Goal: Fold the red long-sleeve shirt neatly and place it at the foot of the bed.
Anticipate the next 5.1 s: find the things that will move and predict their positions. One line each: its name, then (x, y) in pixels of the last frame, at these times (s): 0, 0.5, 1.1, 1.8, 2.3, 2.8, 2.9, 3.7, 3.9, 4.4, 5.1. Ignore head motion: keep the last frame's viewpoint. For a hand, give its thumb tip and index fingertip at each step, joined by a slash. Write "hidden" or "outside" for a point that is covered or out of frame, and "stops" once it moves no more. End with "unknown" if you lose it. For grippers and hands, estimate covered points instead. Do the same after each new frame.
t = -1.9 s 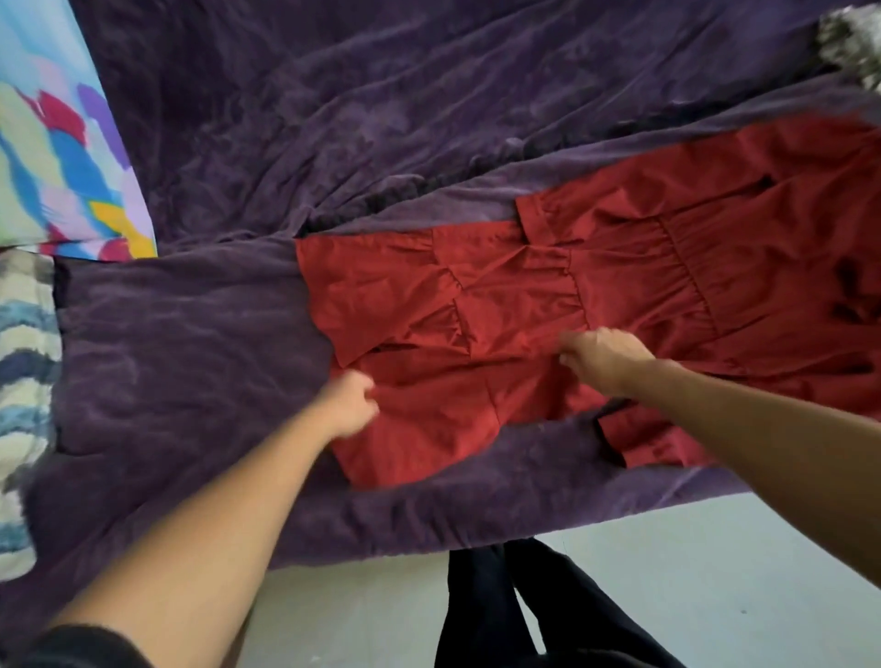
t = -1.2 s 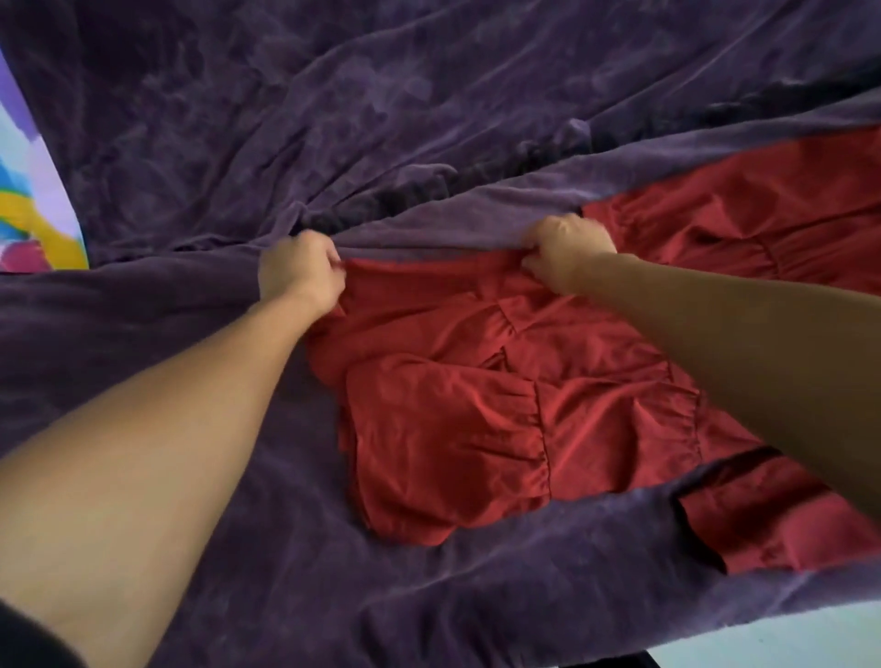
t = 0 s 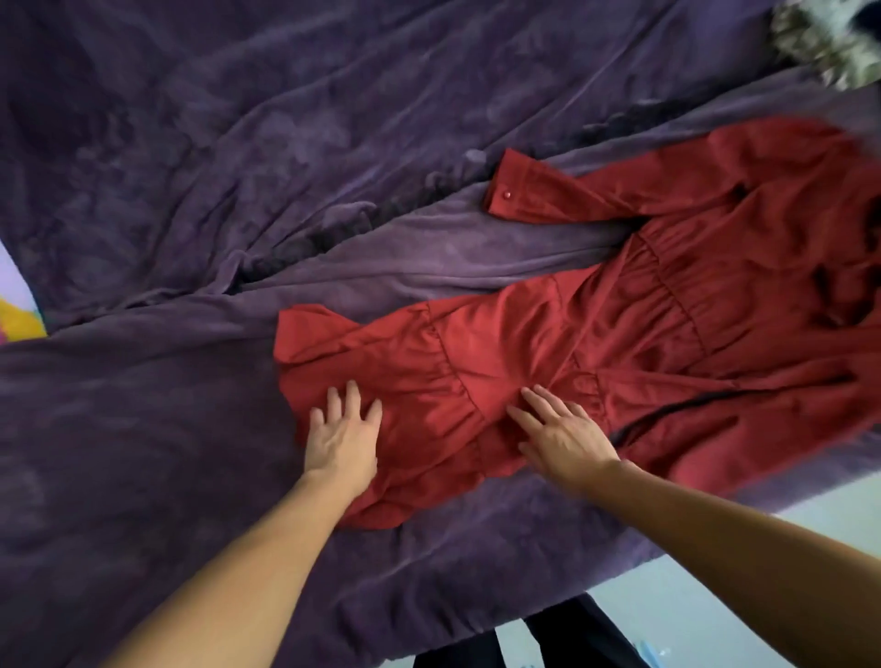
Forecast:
red long-sleeve shirt: (606, 337) (606, 337) (641, 329) (647, 312) (636, 308) (612, 339) (630, 332) (656, 326) (597, 350) (511, 377) (518, 374)
left hand: (373, 450)/(377, 394) (682, 507)/(670, 475) (666, 489)/(652, 477) (600, 259)/(583, 239) (539, 238)/(530, 217) (580, 370)/(558, 347) (611, 357)/(597, 332) (645, 343)/(628, 322) (547, 407)/(538, 389) (450, 421)/(445, 403) (546, 365)/(546, 336)
right hand: (519, 442)/(507, 400) (849, 450)/(819, 414) outside (874, 182)/(867, 166) (813, 142)/(810, 132) outside outside (855, 222)/(863, 205) (717, 267)/(733, 251) (542, 395)/(514, 356) (650, 309)/(653, 295)

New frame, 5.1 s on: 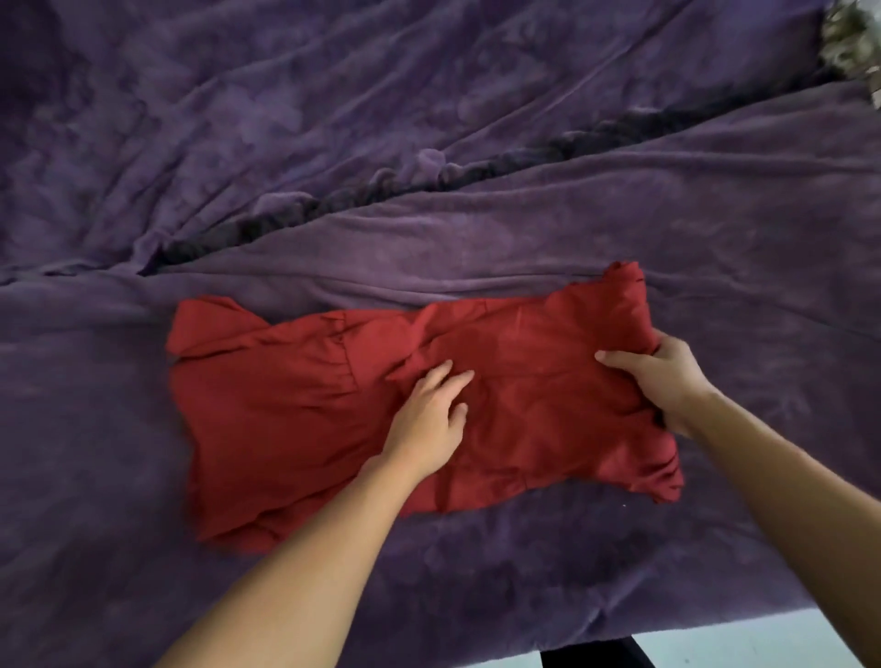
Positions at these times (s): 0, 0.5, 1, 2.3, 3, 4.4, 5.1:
red long-sleeve shirt: (434, 406) (232, 452) (238, 448) (375, 625) hidden outside outside
left hand: (462, 403)/(470, 369) (130, 472)/(134, 472) (118, 419)/(110, 387) (273, 497)/(238, 437) unknown
right hand: (591, 357)/(602, 341) (222, 385)/(259, 320) (262, 418)/(264, 399) (542, 605)/(732, 541) unknown

